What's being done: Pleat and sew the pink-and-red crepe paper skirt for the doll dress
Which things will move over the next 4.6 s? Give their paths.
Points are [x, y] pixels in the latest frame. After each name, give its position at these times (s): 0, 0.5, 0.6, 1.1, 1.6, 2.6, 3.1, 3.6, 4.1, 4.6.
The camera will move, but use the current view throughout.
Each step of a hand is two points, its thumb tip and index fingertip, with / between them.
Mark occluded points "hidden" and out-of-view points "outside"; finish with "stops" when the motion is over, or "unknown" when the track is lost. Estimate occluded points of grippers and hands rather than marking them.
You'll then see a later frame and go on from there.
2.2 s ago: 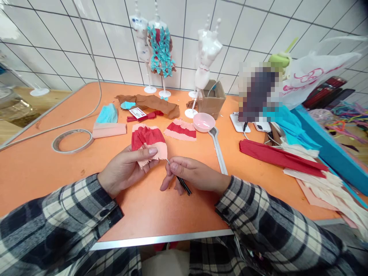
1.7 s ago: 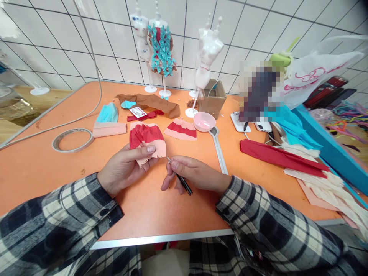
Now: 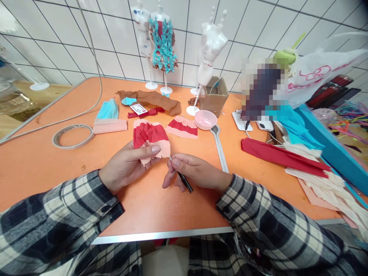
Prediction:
pink-and-red pleated crepe skirt piece: [151, 138] [151, 138] [151, 138] [142, 128] [155, 147] [168, 152] [166, 156] [174, 167] [186, 190] [163, 139]
black thread snips: [182, 177] [182, 176] [183, 176] [193, 147] [193, 141] hidden hidden hidden hidden hidden
left hand: [161, 149]/[160, 148] [162, 149]/[160, 146] [162, 149]/[160, 147] [148, 134]/[151, 131] [159, 161]/[160, 157] [162, 135]/[158, 144] [157, 136]/[158, 137] [155, 136]/[161, 132] [161, 146]/[166, 143] [136, 133]/[141, 133]
right hand: [169, 160]/[174, 171] [169, 161]/[175, 174] [169, 162]/[175, 174] [183, 149]/[185, 152] [185, 137]/[181, 138] [163, 140]/[165, 138] [169, 142]/[172, 144] [175, 156]/[183, 155] [183, 169]/[182, 163] [166, 125]/[168, 129]

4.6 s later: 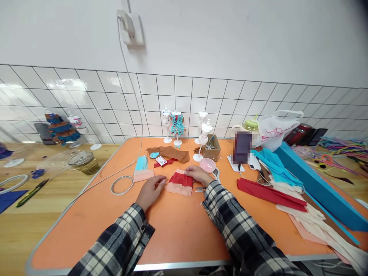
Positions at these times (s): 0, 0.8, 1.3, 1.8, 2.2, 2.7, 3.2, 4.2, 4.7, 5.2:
pink-and-red pleated crepe skirt piece: [181, 182] [179, 182] [177, 182] [177, 200] [179, 211] [180, 211] [181, 211] [183, 210] stops
left hand: [163, 180]/[165, 179] [166, 186]/[169, 185] [166, 183]/[166, 184] [168, 188]/[170, 189] [174, 197]/[174, 197] [172, 197]/[173, 199] [172, 196]/[174, 197] [173, 207]/[172, 209] [171, 206]/[173, 207] [174, 212]/[175, 215]
right hand: [182, 172]/[184, 175] [191, 183]/[188, 180] [187, 171]/[180, 163] [184, 190]/[177, 179] [184, 199]/[185, 198] [187, 201]/[188, 200] [188, 200]/[189, 202] [186, 204]/[186, 204] [186, 206]/[188, 208] [187, 212]/[189, 213]

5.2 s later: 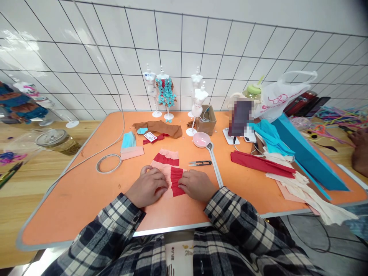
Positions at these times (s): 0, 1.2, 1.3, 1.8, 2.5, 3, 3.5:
pink-and-red pleated crepe skirt piece: [175, 182] [174, 180] [175, 180] [175, 178] [176, 183] [164, 160] [162, 158]
left hand: [165, 187]/[167, 189] [169, 196]/[168, 194] [169, 195]/[168, 194] [163, 188]/[165, 190] [156, 155]/[155, 156] [153, 155]/[152, 155] [142, 153]/[144, 152]
right hand: [178, 186]/[181, 186] [181, 193]/[183, 189] [181, 191]/[183, 189] [183, 188]/[182, 188] [186, 176]/[185, 177] [175, 156]/[171, 151] [175, 169]/[172, 162]

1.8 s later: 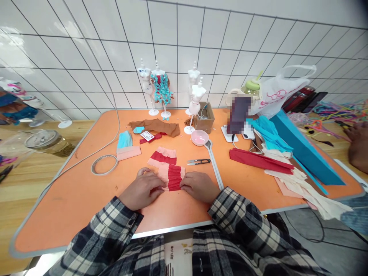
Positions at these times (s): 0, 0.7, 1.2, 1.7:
pink-and-red pleated crepe skirt piece: [173, 178] [174, 182] [162, 160] [159, 158]
left hand: [161, 188]/[163, 190] [154, 155]/[152, 155] [150, 154]/[150, 155] [139, 153]/[141, 152]
right hand: [182, 187]/[181, 187] [184, 175]/[184, 176] [173, 155]/[169, 150] [173, 168]/[170, 161]

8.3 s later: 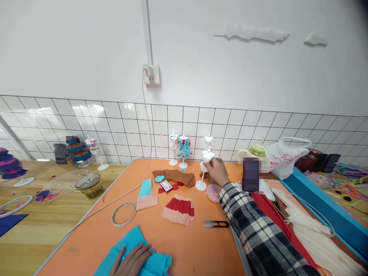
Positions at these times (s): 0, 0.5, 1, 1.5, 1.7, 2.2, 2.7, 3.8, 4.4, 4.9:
pink-and-red pleated crepe skirt piece: [179, 209] [179, 209] [175, 190] [188, 191] stops
black thread snips: [216, 224] [216, 224] [216, 224] [216, 224] [216, 224] [216, 224] [216, 224] [216, 224] [222, 233] outside
turquoise crepe paper sheet: hidden hidden [133, 262] [163, 252] [178, 252] [168, 240] [179, 254] [159, 231] [170, 232] [172, 231]
right hand: [205, 162]/[206, 161] [205, 177]/[214, 162] [168, 199]/[171, 193] [178, 266]/[173, 245] [197, 240]/[198, 239] [178, 265]/[183, 235] [213, 226]/[207, 215] [184, 260]/[189, 259] [221, 232]/[223, 233] outside

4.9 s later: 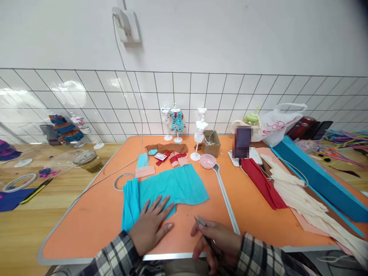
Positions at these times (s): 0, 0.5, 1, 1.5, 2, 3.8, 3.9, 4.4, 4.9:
black thread snips: [206, 233] [189, 239] [187, 214] [195, 196] [196, 193] [205, 173] [205, 173] [186, 188] [185, 190]
turquoise crepe paper sheet: [167, 192] [171, 193] [179, 180] [169, 194] [176, 191] [166, 179] [166, 179] [160, 175] [161, 174]
left hand: [173, 221]/[176, 203] [176, 210]/[173, 191] [174, 186]/[175, 176] [136, 199]/[138, 188] [175, 170]/[175, 171] [183, 178]/[186, 180] [181, 176]/[182, 177] [172, 174]/[168, 179] [177, 178]/[177, 184]
right hand: [194, 219]/[194, 231] [188, 218]/[180, 234] [185, 205]/[181, 212] [195, 197]/[193, 196] [204, 193]/[196, 185] [192, 174]/[201, 176] [192, 173]/[201, 176] [185, 180]/[183, 193] [185, 185]/[183, 196]

